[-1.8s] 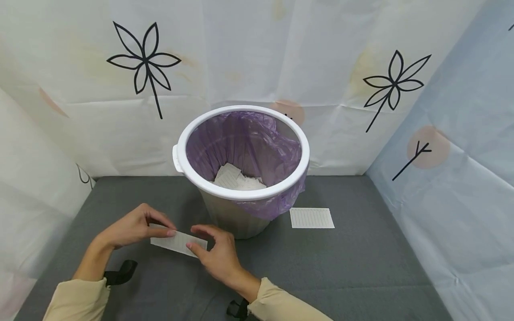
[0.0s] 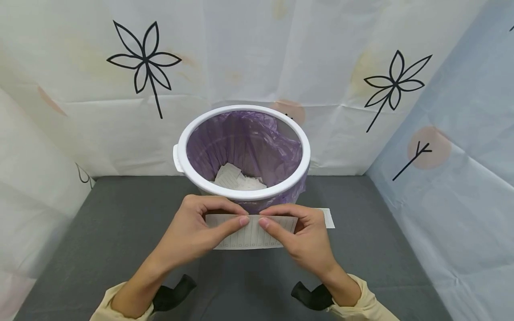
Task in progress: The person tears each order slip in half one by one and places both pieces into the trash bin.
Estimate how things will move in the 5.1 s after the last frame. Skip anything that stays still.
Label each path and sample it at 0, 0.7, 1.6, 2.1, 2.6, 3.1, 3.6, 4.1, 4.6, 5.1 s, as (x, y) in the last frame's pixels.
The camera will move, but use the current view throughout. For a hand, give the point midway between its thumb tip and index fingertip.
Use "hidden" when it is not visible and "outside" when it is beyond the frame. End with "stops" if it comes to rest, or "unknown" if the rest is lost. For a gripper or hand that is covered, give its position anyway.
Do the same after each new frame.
white lined order slip: (251, 233) (261, 227) (262, 226) (262, 228) (260, 229) (256, 229) (259, 223) (253, 216) (226, 202) (212, 176)
torn half of order slip: hidden hidden hidden hidden hidden hidden hidden hidden (293, 204) (303, 187)
left hand: (247, 222) (261, 215) (263, 212) (263, 214) (262, 212) (259, 208) (257, 201) (248, 194) (232, 181) (218, 153)
right hand: (260, 221) (266, 215) (265, 212) (264, 215) (264, 214) (265, 212) (270, 204) (282, 199) (297, 188) (305, 167)

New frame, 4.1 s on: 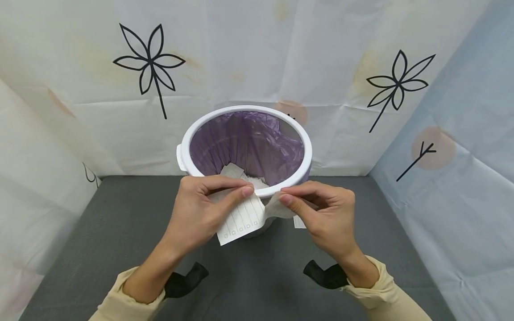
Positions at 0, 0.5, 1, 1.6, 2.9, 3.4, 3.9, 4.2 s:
white lined order slip: (254, 214) (228, 200) (214, 174) (211, 138) (226, 106) (229, 114) hidden hidden
torn half of order slip: hidden (294, 202) (304, 186) (310, 143) (272, 103) (271, 109) (248, 144) hidden
left hand: (250, 193) (233, 179) (220, 152) (217, 108) (237, 84) (237, 93) stops
right hand: (282, 197) (298, 186) (306, 165) (307, 118) (258, 83) (259, 91) stops

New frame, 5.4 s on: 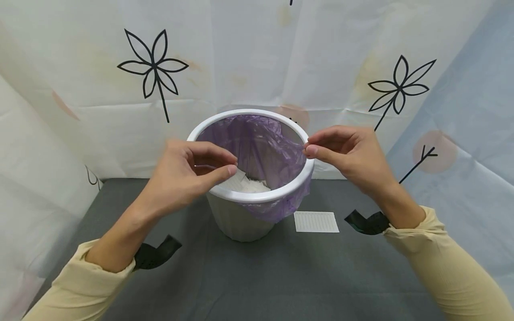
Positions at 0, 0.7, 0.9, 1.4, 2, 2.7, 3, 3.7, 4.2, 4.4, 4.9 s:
left hand: (234, 169) (275, 225) (287, 233) (311, 242) (322, 235) (307, 223) (304, 224) (304, 226) (300, 217) (303, 217) (310, 222)
right hand: (308, 149) (322, 183) (323, 187) (325, 198) (330, 208) (331, 214) (328, 216) (327, 220) (328, 218) (330, 220) (326, 223)

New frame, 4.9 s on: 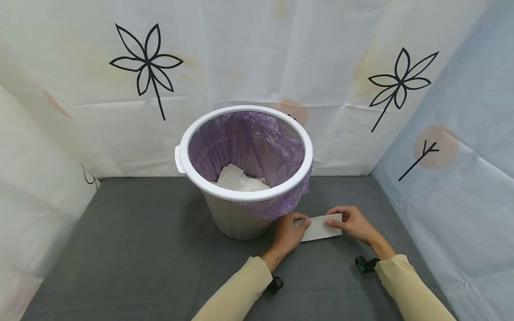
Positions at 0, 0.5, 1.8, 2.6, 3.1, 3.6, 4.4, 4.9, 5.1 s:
white lined order slip: (321, 227) (324, 229) (323, 230) (279, 230) (255, 226) (249, 225) (247, 229) (252, 232) (251, 230)
left hand: (309, 221) (316, 222) (316, 218) (272, 211) (253, 208) (249, 207) (250, 210) (253, 210) (254, 207)
right hand: (325, 221) (327, 220) (332, 217) (292, 210) (267, 208) (257, 208) (252, 211) (255, 212) (257, 212)

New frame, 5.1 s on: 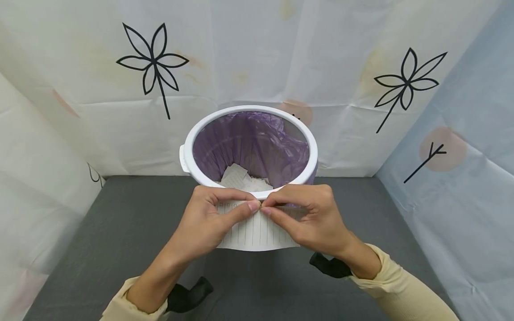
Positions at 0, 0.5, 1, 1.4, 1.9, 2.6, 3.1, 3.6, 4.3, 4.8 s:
white lined order slip: (259, 227) (259, 223) (259, 221) (253, 215) (217, 192) (219, 131) (229, 102) (234, 107) (233, 112) hidden
torn half of order slip: hidden hidden hidden hidden (300, 196) (295, 126) (278, 103) (267, 110) (269, 115) hidden
left hand: (258, 207) (256, 206) (253, 202) (245, 196) (222, 170) (227, 108) (235, 82) (242, 86) (242, 96) (240, 95)
right hand: (262, 211) (266, 208) (275, 206) (286, 200) (302, 182) (294, 110) (274, 88) (260, 98) (261, 102) (258, 103)

